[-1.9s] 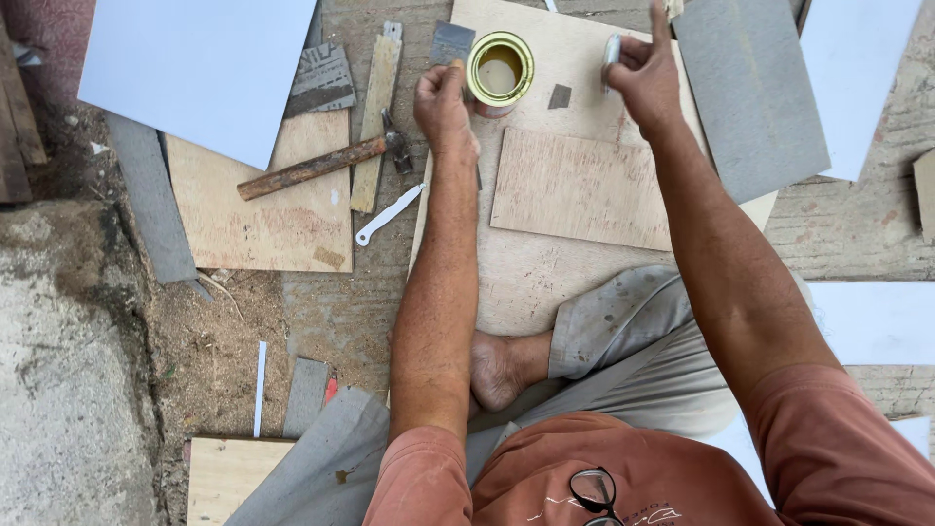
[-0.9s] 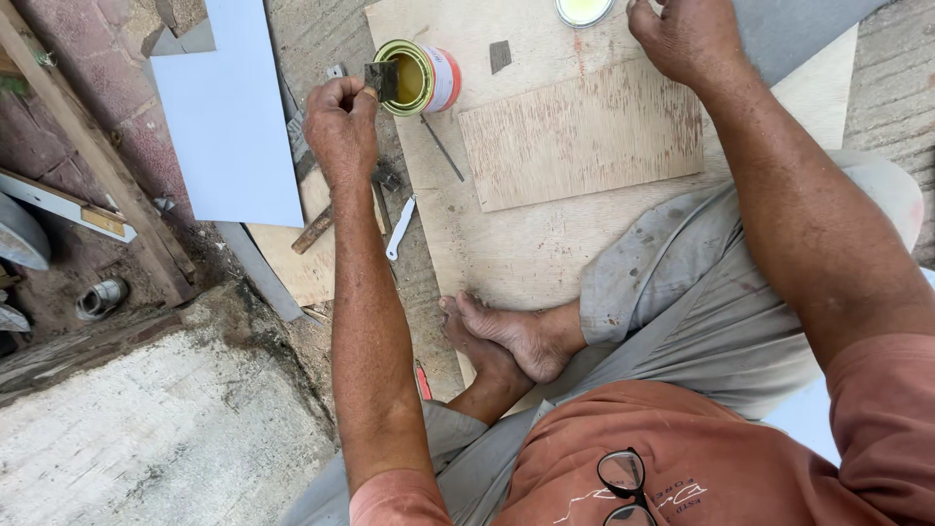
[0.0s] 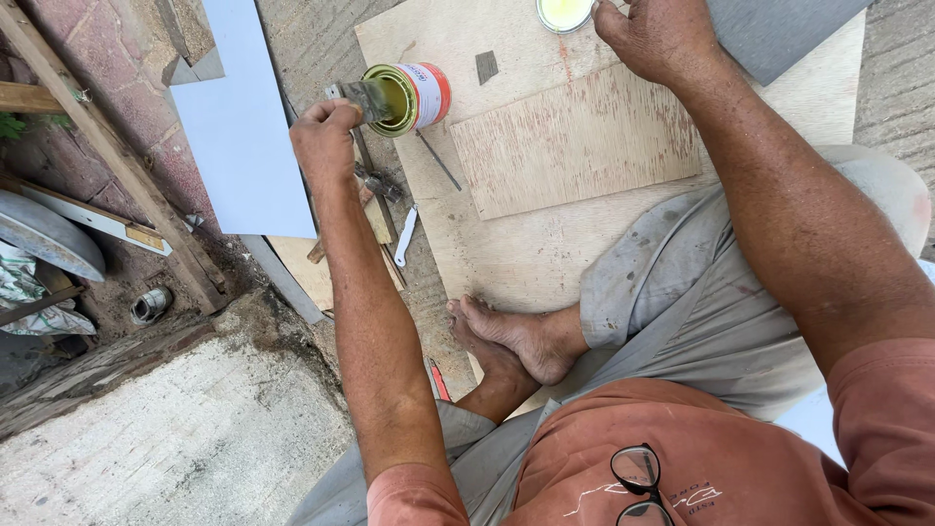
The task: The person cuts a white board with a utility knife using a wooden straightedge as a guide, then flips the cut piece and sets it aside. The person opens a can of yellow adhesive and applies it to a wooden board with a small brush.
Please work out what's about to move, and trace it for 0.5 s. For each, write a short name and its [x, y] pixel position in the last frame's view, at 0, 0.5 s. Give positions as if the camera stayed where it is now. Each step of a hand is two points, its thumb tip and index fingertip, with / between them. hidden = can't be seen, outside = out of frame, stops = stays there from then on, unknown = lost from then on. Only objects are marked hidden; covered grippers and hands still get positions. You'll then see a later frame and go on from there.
left hand: [353, 114]/[350, 104] [353, 124]/[348, 124]

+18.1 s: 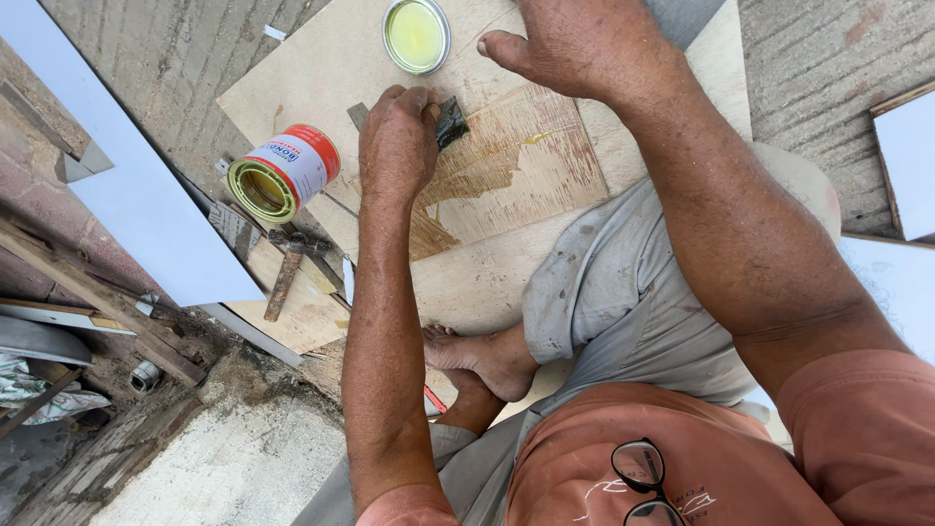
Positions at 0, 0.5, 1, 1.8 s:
small gray flat scraper: [449, 123] [426, 123] [480, 99] hidden
left hand: [431, 104]/[431, 101] [407, 107]/[406, 105] [465, 80]/[464, 79] [526, 129]/[527, 109]

